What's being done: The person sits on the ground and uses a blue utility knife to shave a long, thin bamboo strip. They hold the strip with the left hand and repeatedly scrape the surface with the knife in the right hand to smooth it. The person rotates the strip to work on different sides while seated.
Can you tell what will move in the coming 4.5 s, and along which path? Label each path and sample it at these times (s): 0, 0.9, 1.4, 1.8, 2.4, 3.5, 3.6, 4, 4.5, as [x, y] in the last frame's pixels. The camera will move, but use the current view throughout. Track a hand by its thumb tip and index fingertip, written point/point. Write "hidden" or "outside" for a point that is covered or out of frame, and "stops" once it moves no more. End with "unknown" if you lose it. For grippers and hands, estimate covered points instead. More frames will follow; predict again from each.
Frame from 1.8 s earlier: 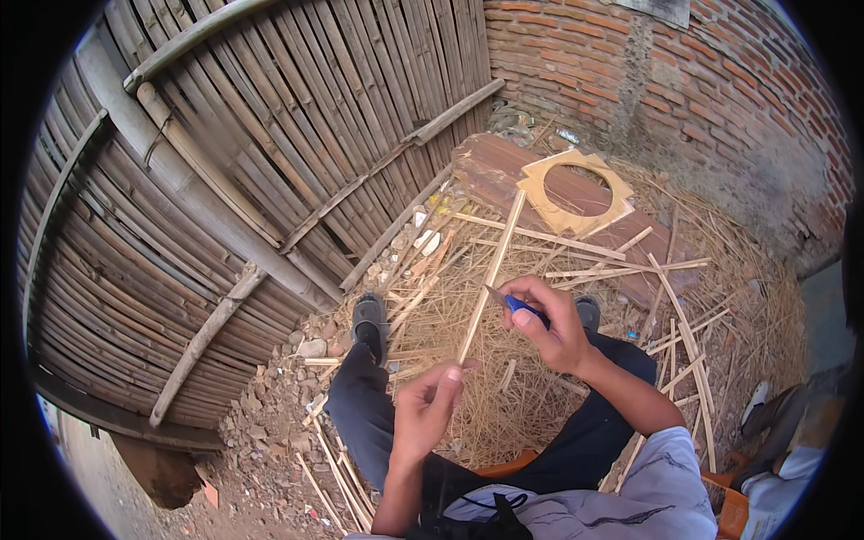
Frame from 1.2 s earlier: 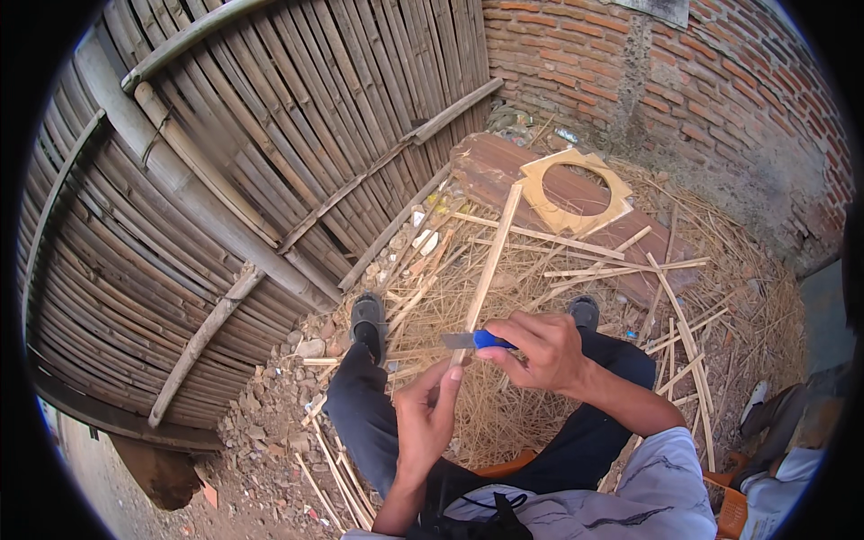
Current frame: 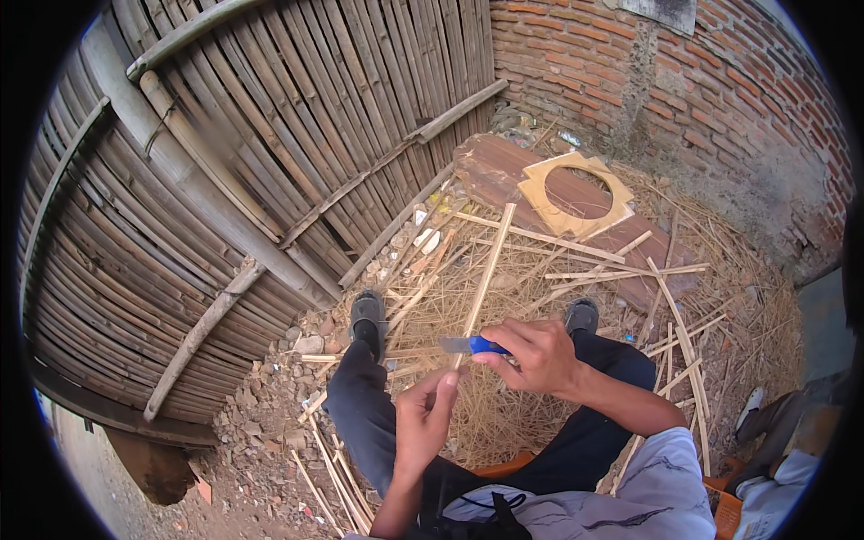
blue utility knife: [481, 346] [578, 221] [532, 303] [532, 328] [479, 343] [587, 235] [539, 281] [474, 357] [573, 245]
long thin bamboo strip: [467, 333] [469, 362] [424, 351] [425, 352] [456, 335] [458, 361] [449, 355] [461, 338] [467, 366]
left hand: [453, 378]/[463, 371] [448, 404]/[452, 398] [412, 386]/[430, 386] [408, 378]/[440, 384] [436, 374]/[458, 376] [441, 402]/[451, 394] [436, 395]/[444, 385] [449, 382]/[442, 363] [447, 406]/[450, 392]
right hand: [478, 359]/[484, 337] [563, 220]/[568, 220] [532, 311]/[536, 302] [530, 335]/[532, 326] [474, 357]/[481, 334] [569, 235]/[577, 231] [524, 288]/[534, 275] [470, 372]/[480, 348] [551, 252]/[560, 245]

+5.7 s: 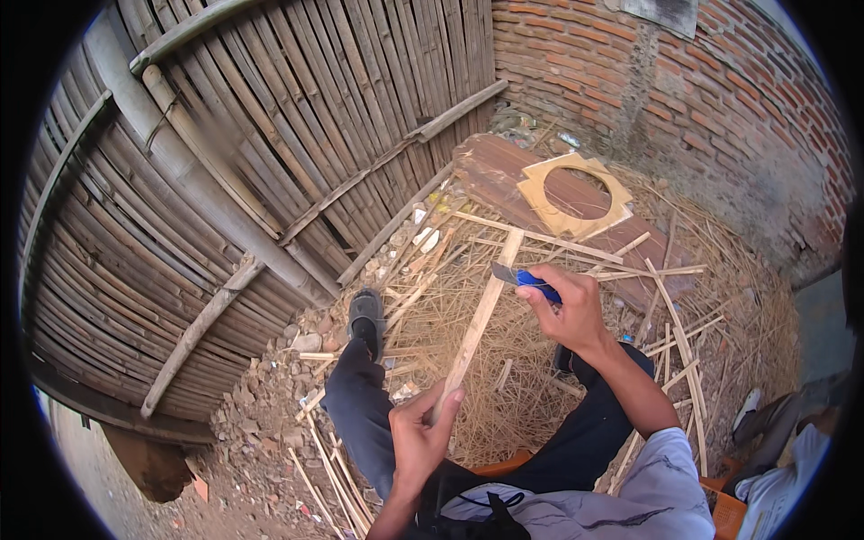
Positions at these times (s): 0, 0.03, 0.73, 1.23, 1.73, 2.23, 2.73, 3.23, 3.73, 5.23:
blue utility knife: [528, 281] [528, 281] [480, 346] [480, 333] [543, 264] [529, 283] [550, 282] [552, 286] [549, 287] [498, 320]
long thin bamboo strip: [466, 354] [466, 354] [460, 333] [462, 336] [434, 368] [430, 359] [486, 354] [488, 357] [487, 354] [463, 341]
left hand: [458, 393]/[448, 377] [458, 395]/[449, 379] [447, 379]/[464, 375] [452, 377]/[456, 362] [418, 399]/[440, 404] [416, 383]/[445, 394] [457, 385]/[484, 399] [460, 387]/[489, 403] [467, 381]/[485, 378] [455, 381]/[453, 359]
right hand: [518, 288]/[527, 274] [522, 283]/[529, 270] [475, 360]/[482, 336] [478, 347]/[486, 327] [537, 270]/[545, 251] [525, 293]/[529, 275] [521, 296]/[504, 270] [526, 301]/[501, 286] [521, 296]/[500, 282] [492, 333]/[502, 311]

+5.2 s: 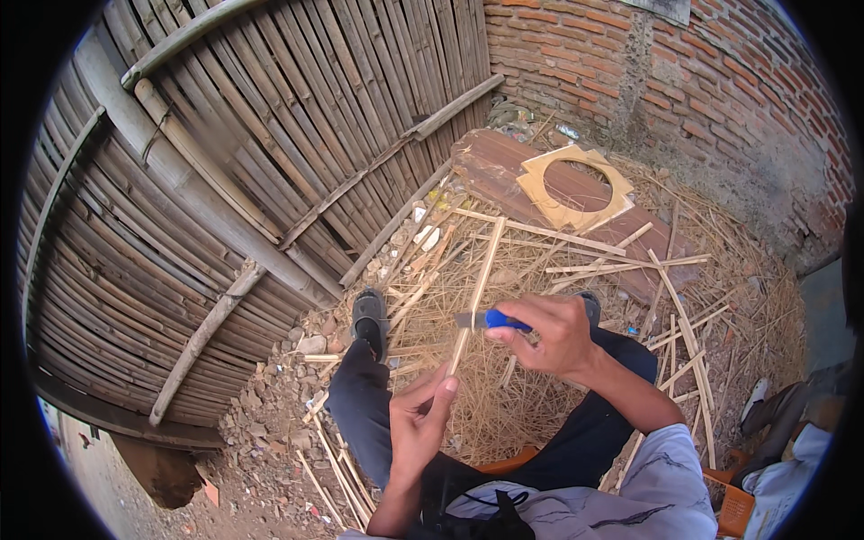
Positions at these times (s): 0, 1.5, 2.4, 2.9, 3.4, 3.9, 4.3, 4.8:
blue utility knife: [495, 320] [479, 343] [478, 351] [485, 336] [507, 310] [476, 341] [474, 336] [545, 220]
long thin bamboo strip: [462, 342] [457, 337] [456, 344] [459, 338] [442, 354] [459, 342] [452, 344] [425, 399]
left hand: [454, 382]/[452, 360] [455, 377]/[442, 353] [453, 386]/[440, 363] [458, 381]/[438, 359] [433, 389]/[445, 375] [452, 379]/[453, 360] [446, 382]/[447, 366] [416, 424]/[430, 419]
right hand: [490, 333]/[499, 310] [474, 357]/[480, 333] [476, 366]/[479, 342] [482, 350]/[487, 327] [495, 322]/[506, 301] [473, 357]/[478, 334] [474, 348]/[481, 326] [534, 220]/[542, 217]

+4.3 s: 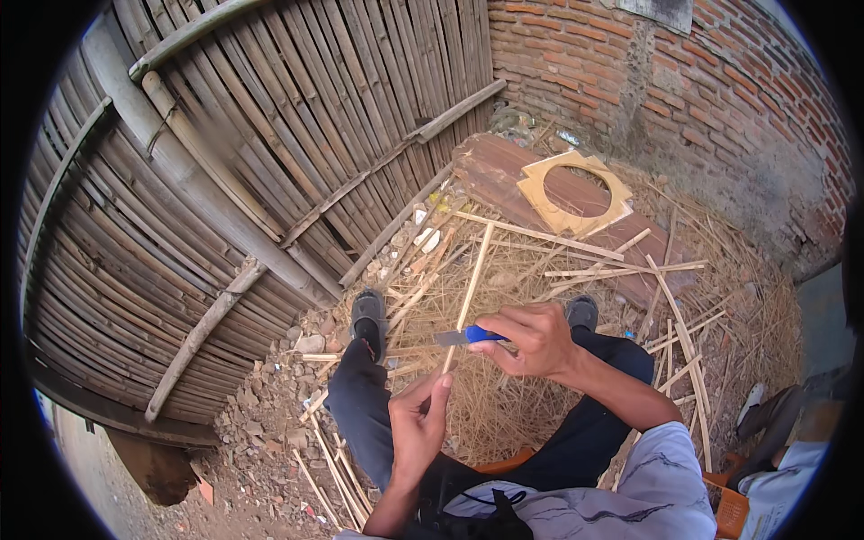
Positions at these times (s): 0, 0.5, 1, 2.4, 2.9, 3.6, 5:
blue utility knife: [477, 335] [545, 222] [527, 289] [469, 351] [475, 339] [481, 334] [473, 346]
long thin bamboo strip: [454, 343] [425, 397] [414, 375] [457, 335] [459, 332] [458, 343] [460, 341]
left hand: [447, 380]/[448, 364] [416, 422]/[430, 418] [404, 391]/[433, 394] [453, 372]/[452, 358] [453, 367]/[449, 349] [451, 380]/[448, 363] [449, 378]/[469, 374]
right hand: [476, 346]/[484, 325] [535, 222]/[542, 220] [523, 300]/[530, 287] [468, 365]/[473, 341] [474, 354]/[478, 329] [478, 351]/[487, 326] [471, 361]/[476, 334]

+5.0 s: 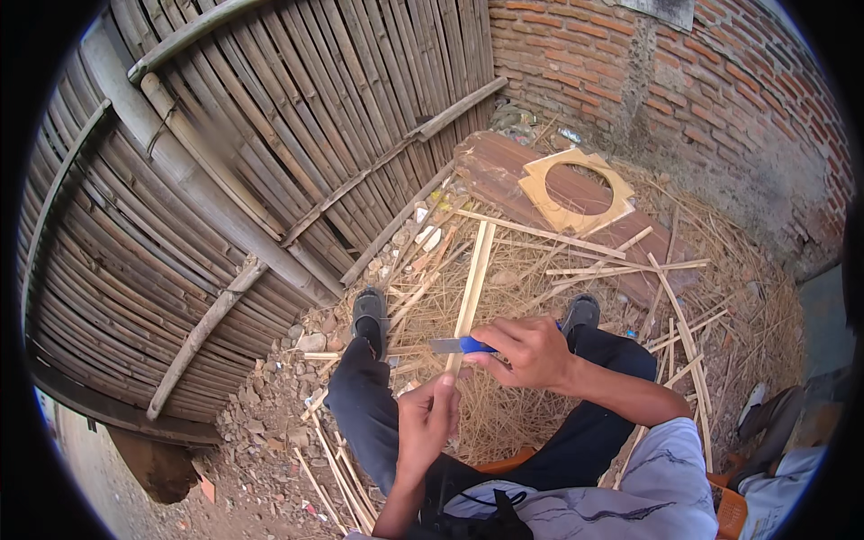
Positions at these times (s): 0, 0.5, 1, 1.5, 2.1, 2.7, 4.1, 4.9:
blue utility knife: [471, 346] [494, 295] [493, 310] [466, 350] [479, 318] [495, 305] [558, 250] [536, 281]
long thin bamboo strip: [459, 340] [456, 359] [436, 369] [450, 343] [448, 349] [448, 367] [191, 389] [475, 290]
left hand: [448, 377]/[468, 373] [448, 385]/[463, 388] [428, 390]/[451, 398] [440, 377]/[458, 381] [439, 383]/[454, 388] [439, 393]/[455, 395] [111, 459]/[118, 425] [465, 289]/[489, 311]
right hand: [469, 361]/[474, 333] [491, 306]/[498, 288] [487, 324]/[496, 303] [466, 362]/[471, 338] [481, 320]/[490, 302] [489, 318]/[499, 299] [548, 260]/[555, 239] [513, 290]/[509, 262]

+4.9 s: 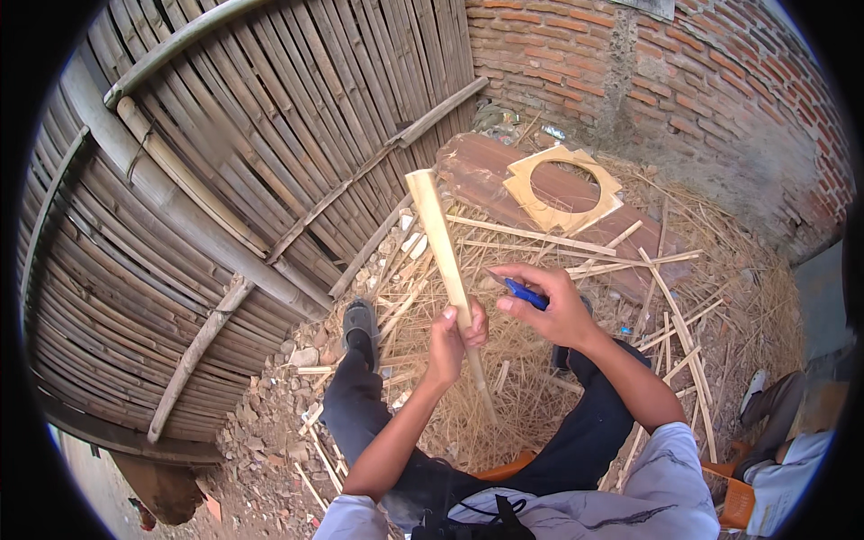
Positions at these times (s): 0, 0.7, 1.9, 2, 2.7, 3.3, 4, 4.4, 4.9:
blue utility knife: [521, 292] [513, 288] [670, 217] [671, 216] [715, 258] [603, 286] [488, 385] [488, 385] [484, 392]
long thin bamboo strip: [459, 302] [475, 305] [607, 242] [609, 240] [521, 294] [488, 286] [500, 287] stops
left hand: [448, 303]/[475, 323] [463, 307]/[498, 310] [508, 356]/[498, 322] [510, 355]/[501, 324] [414, 339]/[407, 326] [425, 419]/[427, 420] [448, 415]/[453, 416] [452, 410]/[466, 406] [457, 410]/[471, 407]
right hand: [498, 302]/[492, 273] [494, 292]/[489, 277] [649, 189]/[636, 192] [652, 189]/[638, 191] [719, 223]/[698, 213] [581, 296]/[574, 289] [478, 401]/[488, 377] [477, 402]/[486, 378] [476, 407]/[485, 383]

